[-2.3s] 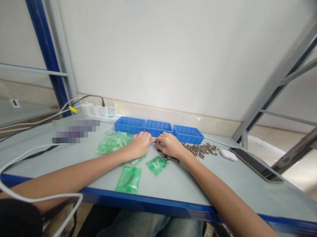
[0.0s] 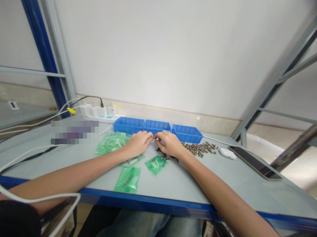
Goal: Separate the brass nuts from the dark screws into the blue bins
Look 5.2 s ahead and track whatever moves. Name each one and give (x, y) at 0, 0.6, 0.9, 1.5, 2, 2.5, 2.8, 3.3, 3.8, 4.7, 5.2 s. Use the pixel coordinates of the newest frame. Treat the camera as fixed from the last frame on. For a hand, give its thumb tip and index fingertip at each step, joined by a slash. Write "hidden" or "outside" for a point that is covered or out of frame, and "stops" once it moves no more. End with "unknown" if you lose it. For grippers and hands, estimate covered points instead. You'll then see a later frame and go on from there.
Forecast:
small dark screw: (154, 138) (169, 129) hidden hidden hidden hidden hidden hidden hidden hidden hidden
small dark screw: hidden hidden hidden hidden hidden (154, 146) (153, 145) (153, 145) (154, 140) stops
left hand: (152, 139)/(152, 140) (155, 149)/(157, 150) (156, 147)/(158, 145) (155, 149)/(157, 150) (148, 145)/(152, 146) (152, 146)/(152, 146) (151, 145)/(150, 147) (150, 145)/(150, 147) (152, 143)/(152, 142) (152, 141)/(151, 144) (152, 141)/(151, 144)
right hand: (156, 141)/(155, 139) (169, 130)/(169, 130) (169, 131)/(169, 130) (159, 141)/(158, 141) (157, 147)/(155, 146) (158, 147)/(156, 148) (156, 147)/(155, 147) (156, 147)/(155, 148) (156, 141)/(156, 143) (155, 140)/(156, 141) (158, 141)/(154, 140)

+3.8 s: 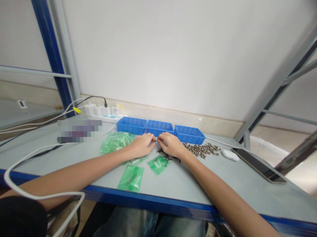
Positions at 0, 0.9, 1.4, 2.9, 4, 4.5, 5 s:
small dark screw: (156, 140) (156, 139) (156, 139) (156, 139) (176, 131) hidden hidden
right hand: (159, 141)/(159, 143) (158, 140)/(158, 141) (160, 141)/(157, 140) (159, 139)/(158, 139) (177, 132)/(176, 136) (174, 143)/(169, 143) (163, 147)/(159, 149)

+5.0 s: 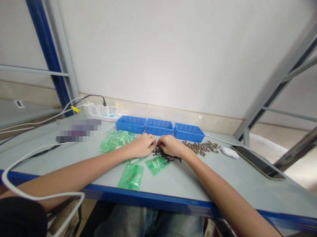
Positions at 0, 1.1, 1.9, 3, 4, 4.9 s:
small dark screw: (158, 145) (157, 136) stops
left hand: (155, 145)/(154, 147) (156, 140)/(156, 143) (156, 138)/(154, 143) (155, 137)/(155, 142) stops
right hand: (163, 145)/(158, 148) (160, 137)/(158, 137) (158, 136)/(153, 130) (159, 136)/(155, 133) (158, 136)/(154, 135) (158, 137)/(157, 137)

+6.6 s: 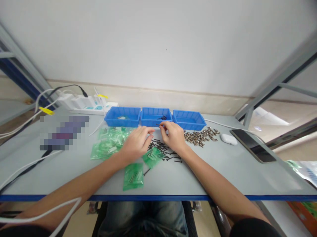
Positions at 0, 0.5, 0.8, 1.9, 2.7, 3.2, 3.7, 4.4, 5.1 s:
small dark screw: (155, 129) (150, 133) (151, 136) (149, 134) (150, 133) (150, 131) (149, 131) (149, 133) (151, 132)
left hand: (152, 137)/(154, 133) (148, 135)/(149, 136) (149, 136)/(150, 139) (148, 142)/(148, 143) (149, 131)/(147, 129) (148, 132)/(150, 131) (147, 131)/(148, 135) (147, 135)/(147, 134) (149, 137)/(149, 137)
right hand: (160, 128)/(159, 128) (152, 137)/(150, 134) (154, 136)/(152, 136) (152, 136)/(150, 134) (150, 135)/(150, 132) (151, 134)/(152, 132) (150, 135)/(149, 132) (150, 135)/(149, 136) (154, 130)/(151, 129)

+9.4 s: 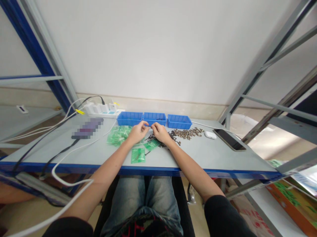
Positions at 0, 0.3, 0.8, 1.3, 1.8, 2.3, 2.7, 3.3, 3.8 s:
small dark screw: (150, 126) (150, 126) (149, 127) (148, 128) (160, 121) hidden hidden hidden hidden
left hand: (149, 128)/(149, 126) (148, 127)/(148, 127) (148, 127)/(148, 128) (147, 126)/(148, 127) (152, 134)/(148, 134) (147, 135)/(148, 135) stops
right hand: (152, 126)/(151, 129) (151, 127)/(150, 128) (152, 128)/(151, 127) (149, 131)/(149, 129) (161, 121)/(160, 125) (166, 121)/(166, 124) (166, 120)/(167, 123) (153, 126)/(153, 127) (152, 129)/(151, 129)

